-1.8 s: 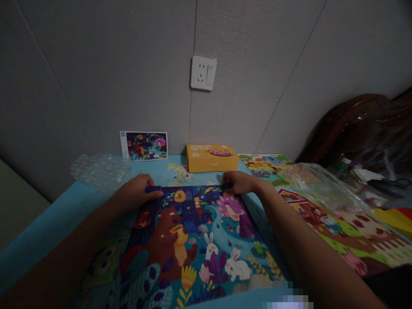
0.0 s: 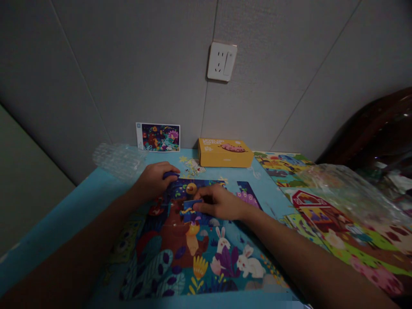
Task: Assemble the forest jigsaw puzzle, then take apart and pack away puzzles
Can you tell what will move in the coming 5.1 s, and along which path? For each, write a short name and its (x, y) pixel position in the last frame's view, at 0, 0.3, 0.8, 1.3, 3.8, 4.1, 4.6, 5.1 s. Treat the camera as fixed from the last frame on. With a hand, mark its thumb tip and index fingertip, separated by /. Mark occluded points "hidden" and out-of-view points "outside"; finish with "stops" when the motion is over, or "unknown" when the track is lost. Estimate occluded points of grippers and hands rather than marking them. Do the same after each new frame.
clear bubble-wrap bag: (120, 160) (120, 160) (120, 158) (195, 154) (169, 154) (182, 160) stops
small stack of dark blue puzzle pieces: (191, 207) (192, 186) (195, 183) (210, 170) hidden hidden hidden hidden
left hand: (177, 176)/(180, 175) (185, 179)/(187, 175) (145, 159)/(129, 148) (185, 182)/(197, 181) (158, 158)/(166, 155) (162, 156)/(173, 154) stops
right hand: (192, 209)/(198, 208) (191, 194)/(193, 196) (195, 187)/(193, 186) (215, 169)/(215, 170) (208, 185)/(209, 176) (206, 187)/(207, 179) (214, 173)/(212, 178) (209, 179)/(208, 184)

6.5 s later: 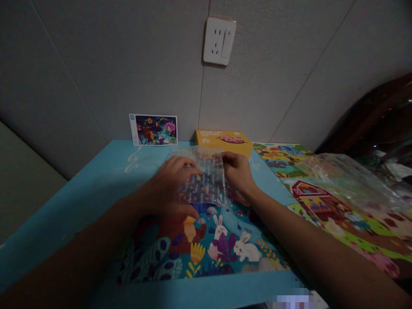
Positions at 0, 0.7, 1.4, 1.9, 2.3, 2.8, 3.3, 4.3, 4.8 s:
clear bubble-wrap bag: (201, 176) (182, 163) (179, 159) (174, 158) (173, 158) (175, 158) (180, 158) (189, 165) (178, 163)
left hand: (196, 208)/(202, 176) (168, 170)/(170, 164) (188, 179)/(185, 169) (181, 177)/(179, 182) (189, 179)/(182, 179) (181, 175)/(178, 181) (182, 167)/(180, 172) (188, 174)/(190, 171) (159, 151)/(150, 147)
right hand: (219, 165)/(212, 164) (197, 184)/(207, 181) (191, 182)/(202, 181) (193, 180)/(203, 185) (195, 182)/(207, 182) (197, 193)/(195, 192) (206, 166)/(204, 166) (203, 178)/(196, 162) (201, 235)/(194, 204)

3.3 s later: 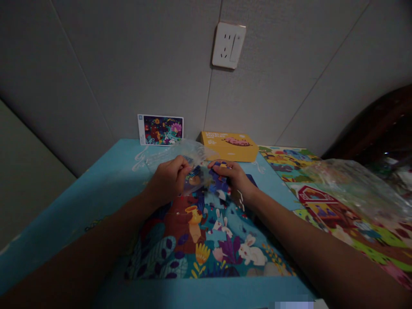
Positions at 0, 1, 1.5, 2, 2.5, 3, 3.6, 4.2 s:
clear bubble-wrap bag: (187, 159) (197, 166) (186, 164) (191, 162) (186, 159) (186, 156) (178, 155) (178, 155)
left hand: (189, 167)/(187, 173) (195, 175)/(197, 172) (167, 152)/(159, 147) (189, 173)/(190, 164) (167, 154)/(159, 146) (171, 160)/(167, 152) (184, 190)/(170, 189) (183, 189)/(174, 187)
right hand: (213, 168)/(211, 168) (209, 179)/(202, 163) (206, 236)/(199, 205) (207, 176)/(204, 160) (192, 203)/(189, 182) (187, 197)/(195, 171) (189, 194)/(200, 169) (193, 184)/(197, 168)

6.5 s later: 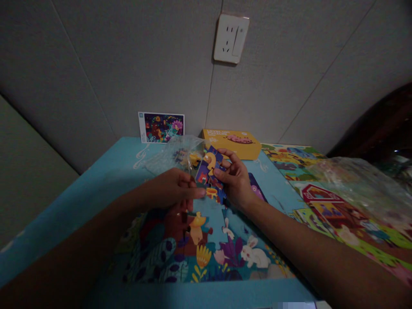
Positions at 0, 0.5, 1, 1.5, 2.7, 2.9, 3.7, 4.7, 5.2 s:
clear bubble-wrap bag: (177, 154) (175, 154) (183, 157) (185, 154) (186, 155) (186, 155) (186, 158) stops
puzzle section with yellow moon: (211, 170) (208, 172) (198, 170) hidden hidden hidden hidden hidden hidden
puzzle pieces with fox and yellow flower: (200, 240) (200, 240) (200, 240) (195, 234) (195, 251) (194, 232) (204, 191) hidden hidden
left hand: (205, 193)/(191, 204) (192, 173)/(188, 179) (194, 170)/(184, 179) (178, 154)/(174, 160) (182, 156)/(176, 163) (182, 155)/(176, 162) (183, 162)/(175, 171) stops
right hand: (212, 171)/(220, 153) (209, 168)/(214, 156) (204, 176)/(195, 170) (190, 268)/(191, 213) (187, 293)/(187, 251) (182, 279)/(184, 235) (196, 183)/(207, 180) (236, 192)/(235, 170) (238, 189)/(243, 172)

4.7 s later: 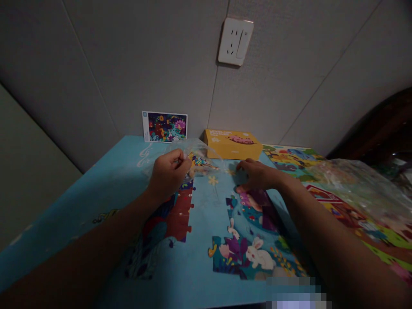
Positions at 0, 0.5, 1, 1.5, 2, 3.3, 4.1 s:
puzzle section with pink peacock: (251, 204) (252, 204) (240, 203) (232, 203) (229, 203) (226, 208) (223, 190)
right hand: (238, 191)/(237, 170) (240, 188)/(245, 172) (234, 189)/(239, 173) (221, 194)/(234, 188) (219, 178)/(232, 185) (199, 192)/(207, 179) (212, 169)/(222, 172)

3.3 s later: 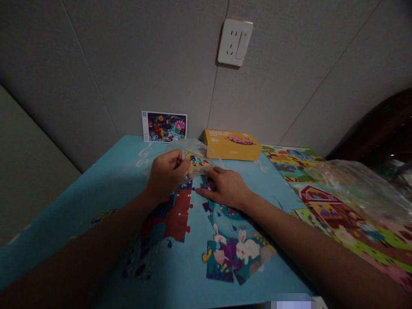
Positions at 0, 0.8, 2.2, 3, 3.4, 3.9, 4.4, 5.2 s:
clear bubble-wrap bag: (190, 156) (191, 157) (191, 157) (188, 157) (184, 158) (184, 162) (185, 167) (191, 163)
puzzle section with pink peacock: (225, 209) (222, 190) (217, 187) (213, 182) (216, 173) (217, 177) (202, 170) hidden
left hand: (188, 162)/(181, 169) (189, 163)/(181, 170) (190, 164)/(182, 172) (193, 166)/(185, 173) (197, 173)/(189, 181) (207, 194)/(198, 201) (208, 196)/(199, 201) (193, 167)/(184, 177)
right hand: (198, 192)/(206, 179) (211, 169)/(221, 172) (204, 188)/(213, 174) (211, 161)/(218, 172) (218, 157)/(224, 170) (209, 163)/(214, 173) (202, 183)/(199, 170) (221, 180)/(212, 182)

